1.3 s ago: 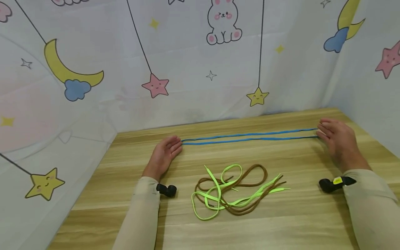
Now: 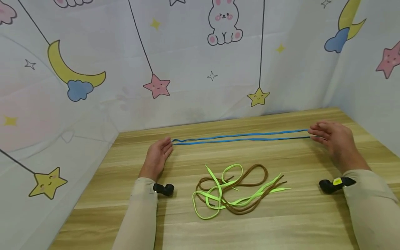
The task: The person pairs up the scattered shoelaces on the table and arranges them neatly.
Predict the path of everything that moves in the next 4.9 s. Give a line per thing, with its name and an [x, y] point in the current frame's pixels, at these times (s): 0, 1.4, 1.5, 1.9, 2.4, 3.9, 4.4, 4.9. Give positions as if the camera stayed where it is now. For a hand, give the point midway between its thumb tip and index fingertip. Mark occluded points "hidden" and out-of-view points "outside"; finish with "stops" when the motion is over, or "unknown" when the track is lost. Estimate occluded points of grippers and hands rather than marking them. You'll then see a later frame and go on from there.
brown shoelace: [257, 165] [257, 165] [257, 165] [257, 165] [257, 165] [253, 163] [253, 142] [265, 124]
left hand: [166, 138] [175, 139] [177, 140] [188, 141] [198, 146] [211, 150] [238, 162] [243, 171]
right hand: [313, 122] [269, 132] [264, 134] [252, 143] [247, 157] [249, 162] [250, 142] [265, 121]

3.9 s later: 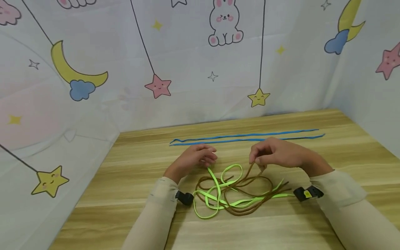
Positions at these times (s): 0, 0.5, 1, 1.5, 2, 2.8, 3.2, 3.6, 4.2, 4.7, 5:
brown shoelace: [252, 163] [253, 142] [265, 124] [278, 113] [281, 116] [258, 128] [251, 121] [251, 121] [248, 118] [245, 119] [242, 119]
left hand: [212, 150] [238, 161] [243, 170] [241, 167] [238, 167] [209, 143] [196, 134] [194, 134] [180, 129] [171, 128] [167, 128]
right hand: [249, 162] [250, 141] [265, 121] [277, 110] [281, 109] [284, 114] [286, 113] [292, 116] [297, 114] [294, 113] [292, 113]

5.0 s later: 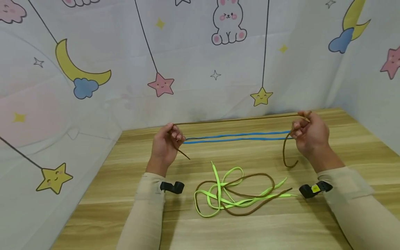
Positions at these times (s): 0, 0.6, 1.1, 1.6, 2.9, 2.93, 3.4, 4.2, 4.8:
brown shoelace: [245, 118] [244, 123] [244, 124] [243, 122] [249, 122] [249, 118] [250, 120] [251, 126] [253, 130]
left hand: [170, 127] [169, 127] [166, 127] [164, 128] [159, 129] [159, 130] [156, 131] [154, 133] [154, 135]
right hand: [296, 113] [301, 115] [303, 116] [306, 113] [330, 108] [330, 108] [338, 108] [350, 113] [350, 117]

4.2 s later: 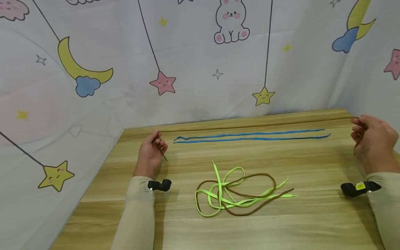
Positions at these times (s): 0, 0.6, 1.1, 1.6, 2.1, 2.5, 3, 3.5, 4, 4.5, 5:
brown shoelace: [253, 126] [254, 130] [256, 133] [257, 136] [256, 143] [255, 145] stops
left hand: [156, 132] [155, 134] [156, 136] [156, 138] [156, 140] [156, 141] [156, 141] [155, 142] [156, 145] [154, 147] [151, 146]
right hand: [354, 114] [353, 118] [356, 119] [356, 122] [351, 125] [349, 125] [349, 127] [354, 125] [358, 126] [360, 127] [362, 128]

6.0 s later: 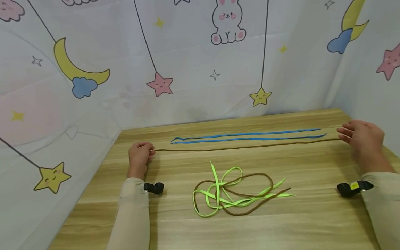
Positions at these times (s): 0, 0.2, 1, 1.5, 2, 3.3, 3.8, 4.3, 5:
brown shoelace: [239, 194] [239, 194] [239, 194] [239, 194] [239, 194] [250, 182] [249, 182] [246, 172] [247, 155]
left hand: [148, 142] [152, 142] [183, 142] [203, 147] [214, 161] [227, 189] [226, 189] [229, 175] [221, 155]
right hand: [341, 120] [327, 118] [285, 127] [261, 146] [245, 164] [256, 179] [257, 179] [255, 179] [254, 167]

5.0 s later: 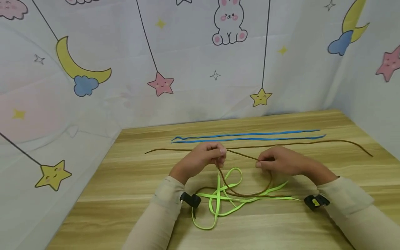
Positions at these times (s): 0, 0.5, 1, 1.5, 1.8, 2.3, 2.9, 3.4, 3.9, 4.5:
brown shoelace: [247, 156] [247, 147] [246, 136] [248, 128] [247, 125] [247, 121] [247, 121] [247, 122] [248, 121] [249, 117]
left hand: [221, 155] [206, 141] [191, 132] [183, 129] [180, 129] [174, 128] [169, 127] [164, 127] [160, 128] [153, 128]
right hand: [254, 167] [257, 159] [264, 146] [277, 136] [283, 131] [288, 126] [293, 125] [296, 124] [299, 123] [309, 113]

